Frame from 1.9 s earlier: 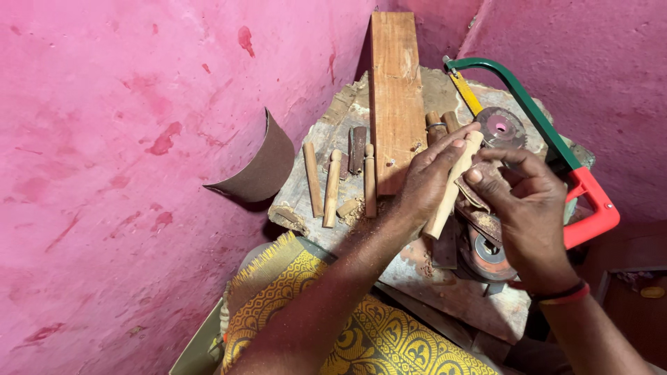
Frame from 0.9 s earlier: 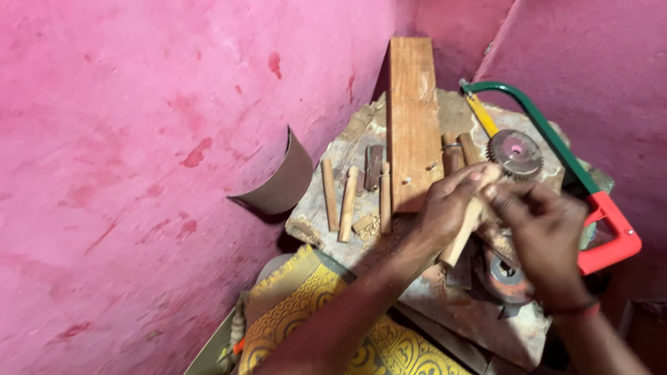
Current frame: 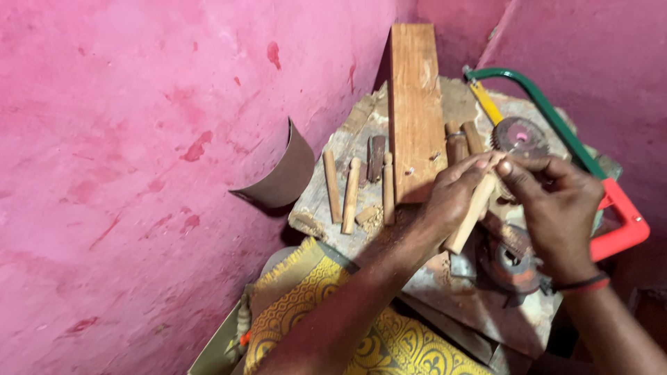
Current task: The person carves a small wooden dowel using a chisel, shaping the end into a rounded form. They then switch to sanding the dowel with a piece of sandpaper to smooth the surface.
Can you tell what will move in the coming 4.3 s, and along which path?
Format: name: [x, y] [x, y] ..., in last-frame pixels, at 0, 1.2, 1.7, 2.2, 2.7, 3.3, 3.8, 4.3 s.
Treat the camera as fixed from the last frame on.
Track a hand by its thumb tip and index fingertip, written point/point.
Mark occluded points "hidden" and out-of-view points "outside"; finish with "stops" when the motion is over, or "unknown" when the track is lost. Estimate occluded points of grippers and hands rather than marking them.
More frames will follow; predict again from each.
small folded piece of sandpaper: [503, 181] [485, 196] [487, 199] [491, 191] [487, 199] [500, 184] [481, 196] [498, 184]
right hand: [506, 168]/[509, 162] [492, 185]/[492, 177] [493, 187]/[496, 183] [493, 174]/[496, 176] [490, 185]/[494, 183] [504, 171]/[507, 169] [489, 187]/[495, 188] [501, 170]/[505, 170]

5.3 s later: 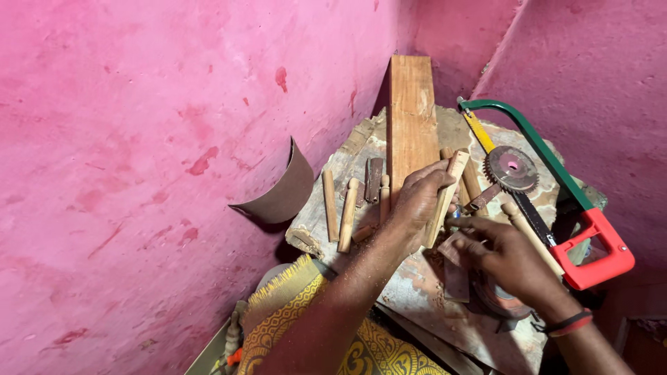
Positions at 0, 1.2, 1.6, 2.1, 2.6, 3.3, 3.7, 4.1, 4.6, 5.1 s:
wooden dowel with streaked grain: [446, 199] [466, 233] [463, 225] [466, 227] [463, 230] [467, 227] [471, 226] [461, 225] [469, 226] [463, 225]
small folded piece of sandpaper: [454, 248] [505, 199] [484, 217] [498, 195] [478, 218] [492, 201] [498, 198] [482, 205] [494, 199] [476, 218]
left hand: [451, 174]/[460, 161] [487, 196]/[498, 182] [475, 190]/[491, 178] [477, 192]/[488, 184] [475, 192]/[491, 184] [477, 188]/[488, 179] [477, 193]/[489, 186] [471, 187]/[484, 179] [483, 184]/[491, 175] [474, 187]/[484, 176]
right hand: [461, 242]/[453, 223] [515, 190]/[514, 180] [490, 205]/[493, 194] [504, 178]/[505, 176] [483, 210]/[485, 205] [497, 188]/[500, 186] [504, 183]/[506, 181] [485, 191]/[488, 196] [497, 183]/[501, 181] [479, 207]/[482, 208]

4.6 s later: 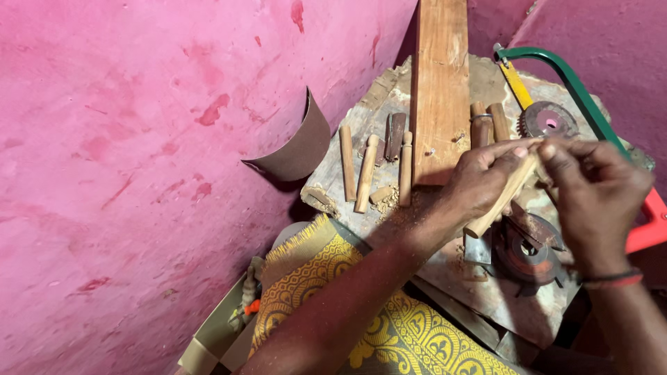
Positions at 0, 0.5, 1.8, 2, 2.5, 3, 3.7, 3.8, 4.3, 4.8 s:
small folded piece of sandpaper: [542, 167] [519, 187] [538, 169] [546, 165] [517, 186] [541, 166] [544, 166] [520, 182] [547, 162] [519, 183]
left hand: [528, 149]/[538, 139] [520, 152]/[531, 140] [519, 152]/[532, 143] [529, 152]/[539, 141] [520, 147]/[531, 139] [520, 156]/[528, 152] [521, 155]/[531, 150] [517, 148]/[530, 142] [524, 152]/[537, 147] [515, 152]/[526, 146]
right hand: [550, 148]/[554, 145] [525, 175]/[528, 176] [546, 155]/[550, 154] [556, 146]/[559, 144] [524, 173]/[528, 169] [551, 149]/[552, 147] [552, 148]/[554, 148] [527, 171]/[530, 165] [553, 146]/[552, 146] [529, 170]/[531, 167]

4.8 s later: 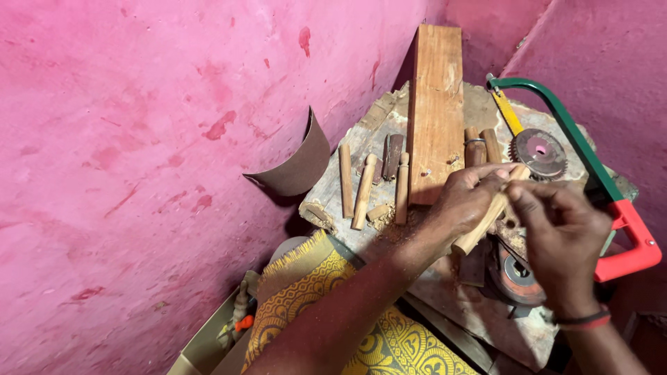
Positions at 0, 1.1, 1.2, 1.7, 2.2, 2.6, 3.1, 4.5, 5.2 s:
small folded piece of sandpaper: [509, 203] [507, 205] [526, 191] [509, 206] [527, 189] [534, 189] [505, 207] stops
right hand: [518, 191]/[520, 188] [513, 195]/[518, 192] [531, 177]/[531, 177] [515, 193]/[519, 190] [533, 173]/[534, 175] [541, 173]/[542, 173] [514, 199]/[521, 194] [514, 191]/[522, 185] [514, 190]/[521, 189]

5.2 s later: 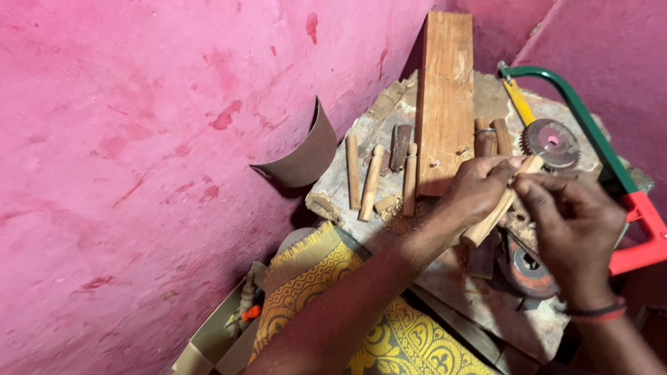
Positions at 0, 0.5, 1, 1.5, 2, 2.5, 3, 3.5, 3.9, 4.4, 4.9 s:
small folded piece of sandpaper: [517, 196] [532, 185] [518, 194] [527, 191] [532, 186] [521, 193] [532, 184] [526, 192] [522, 192] [531, 184] [525, 192]
left hand: [517, 159]/[524, 160] [519, 166]/[529, 168] [514, 162]/[521, 167] [520, 165]/[528, 165] [514, 173]/[523, 171] [518, 162]/[530, 164] [515, 170]/[521, 171] [517, 167]/[527, 170] stops
right hand: [523, 183]/[531, 182] [539, 170]/[539, 169] [526, 178]/[530, 179] [532, 169]/[533, 170] [537, 171]/[541, 173] [527, 181]/[535, 173] [537, 169]/[541, 169] [531, 176]/[536, 177] [528, 175]/[533, 176] [538, 168]/[540, 169] [530, 179]/[538, 173]

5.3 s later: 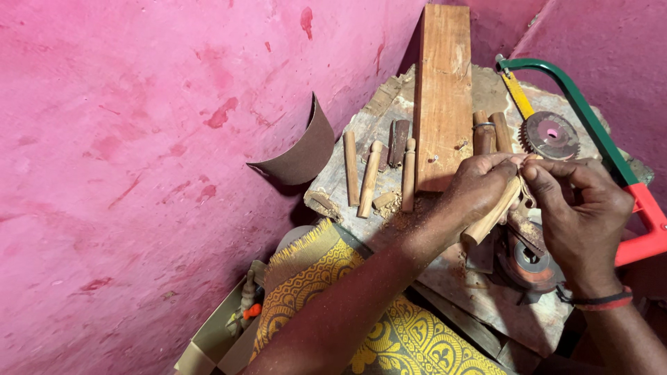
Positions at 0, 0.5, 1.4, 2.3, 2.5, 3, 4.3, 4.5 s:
small folded piece of sandpaper: [524, 186] [533, 181] [527, 185] [532, 180] [524, 186] [535, 179] [525, 186] [531, 180]

